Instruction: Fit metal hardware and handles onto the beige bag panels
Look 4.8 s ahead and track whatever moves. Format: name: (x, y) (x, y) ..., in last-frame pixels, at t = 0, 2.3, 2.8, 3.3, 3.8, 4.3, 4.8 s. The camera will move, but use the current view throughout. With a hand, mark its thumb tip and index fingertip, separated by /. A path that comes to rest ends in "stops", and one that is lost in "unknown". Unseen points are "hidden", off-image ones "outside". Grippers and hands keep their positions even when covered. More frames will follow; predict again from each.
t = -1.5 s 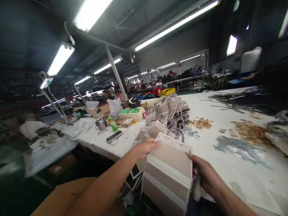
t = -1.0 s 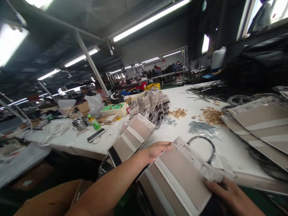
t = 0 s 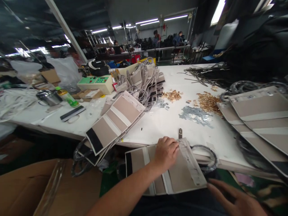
beige and burgundy bag panel with handles: (166, 170) (163, 167) (163, 167) (163, 169) (164, 171) (158, 161) (155, 154)
metal hand tool: hidden (228, 139) (224, 139) (187, 137) (188, 141) (194, 127) (173, 108)
small silver backing plate: hidden hidden (203, 125) (180, 141) (181, 142) hidden hidden
left hand: (178, 150)/(179, 147) (184, 158)/(181, 142) (183, 158)/(181, 141) (181, 155)/(179, 140) (180, 147)/(182, 144) (180, 146)/(181, 143) (180, 149)/(178, 147)
right hand: (208, 185)/(210, 186) (213, 125)/(216, 131) (203, 127)/(202, 128) (182, 142)/(180, 143) (183, 142)/(182, 143) (179, 122)/(178, 124) (167, 109)/(165, 108)

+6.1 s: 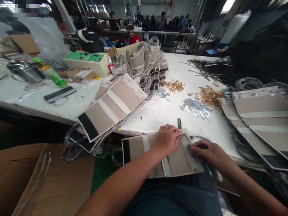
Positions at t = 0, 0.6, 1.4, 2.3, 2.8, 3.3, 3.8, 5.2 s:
beige and burgundy bag panel with handles: (162, 156) (161, 156) (162, 157) (164, 154) (165, 158) (167, 160) (167, 159) (167, 157)
metal hand tool: (206, 148) (204, 149) (208, 147) (196, 127) (196, 130) (191, 128) hidden (197, 127)
left hand: (182, 136)/(182, 136) (181, 136)/(182, 136) (181, 136)/(182, 135) (182, 135)/(183, 134) (182, 132)/(175, 133) (182, 132)/(175, 134) (181, 132)/(175, 133) (180, 130)/(175, 131)
right hand: (191, 148)/(193, 152) (189, 147)/(188, 145) (193, 143)/(195, 143) (197, 115)/(202, 128) (192, 120)/(195, 131) (187, 115)/(192, 128) unknown

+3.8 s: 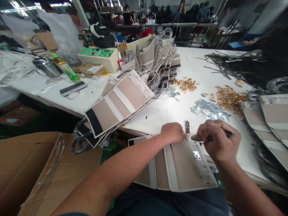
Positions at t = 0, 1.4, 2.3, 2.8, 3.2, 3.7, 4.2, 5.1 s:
beige and burgundy bag panel with handles: (171, 164) (171, 163) (169, 162) (169, 160) (169, 159) (168, 160) (167, 161) (165, 167)
metal hand tool: hidden (210, 136) (215, 141) (221, 156) (224, 157) (223, 160) (216, 159) (264, 184)
left hand: (190, 137)/(183, 138) (188, 135)/(183, 135) (197, 194)/(202, 164) (197, 192)/(201, 163) (197, 190)/(201, 163) (196, 193)/(200, 164) (196, 193)/(199, 163) (201, 179)/(209, 164)

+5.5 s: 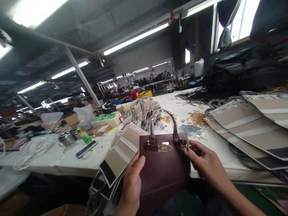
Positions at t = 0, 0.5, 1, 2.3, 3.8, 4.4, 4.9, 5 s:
beige and burgundy bag panel with handles: (164, 171) (170, 165) (169, 165) (191, 177) (213, 177) (218, 181) (214, 178) (214, 179)
metal hand tool: (199, 154) (206, 162) (201, 156) (194, 146) (195, 162) (192, 158) (194, 161) (193, 161)
silver lock washer plate: hidden hidden hidden (179, 178) (188, 173) (191, 174) (193, 174) (193, 174)
left hand: (145, 156)/(145, 151) (155, 145)/(153, 139) (144, 146)/(150, 143) (154, 167)/(162, 160) (183, 168)/(182, 169) (184, 167)/(183, 172) (185, 167)/(185, 172) (186, 167)/(186, 172)
right hand: (184, 148)/(183, 148) (198, 138)/(198, 155) (193, 135)/(196, 150) (186, 156)/(182, 144) (190, 148)/(191, 152) (192, 146)/(197, 154) (199, 150)/(202, 157) (197, 150)/(200, 157)

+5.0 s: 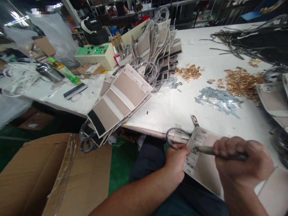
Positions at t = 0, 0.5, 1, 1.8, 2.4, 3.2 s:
beige and burgundy bag panel with handles: (236, 177) (240, 174) (240, 179) (232, 189) (225, 183) (220, 176)
metal hand tool: (218, 152) (215, 152) (202, 146) (222, 140) (202, 144) (216, 140)
silver lock washer plate: (195, 149) (194, 150) (192, 151) (190, 154) (182, 153) hidden
left hand: (194, 146)/(188, 148) (197, 152)/(191, 153) (196, 149)/(193, 153) (191, 155)/(185, 155) (163, 144)/(152, 132) (187, 140)/(186, 134)
right hand: (241, 143)/(241, 155) (218, 140)/(219, 154) (188, 140)/(196, 152) (205, 137)/(208, 145) (193, 139)/(192, 133) (236, 122)/(232, 135)

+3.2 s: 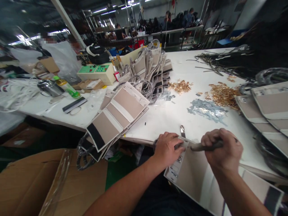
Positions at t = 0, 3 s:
left hand: (184, 149)/(183, 143) (185, 142)/(182, 141)

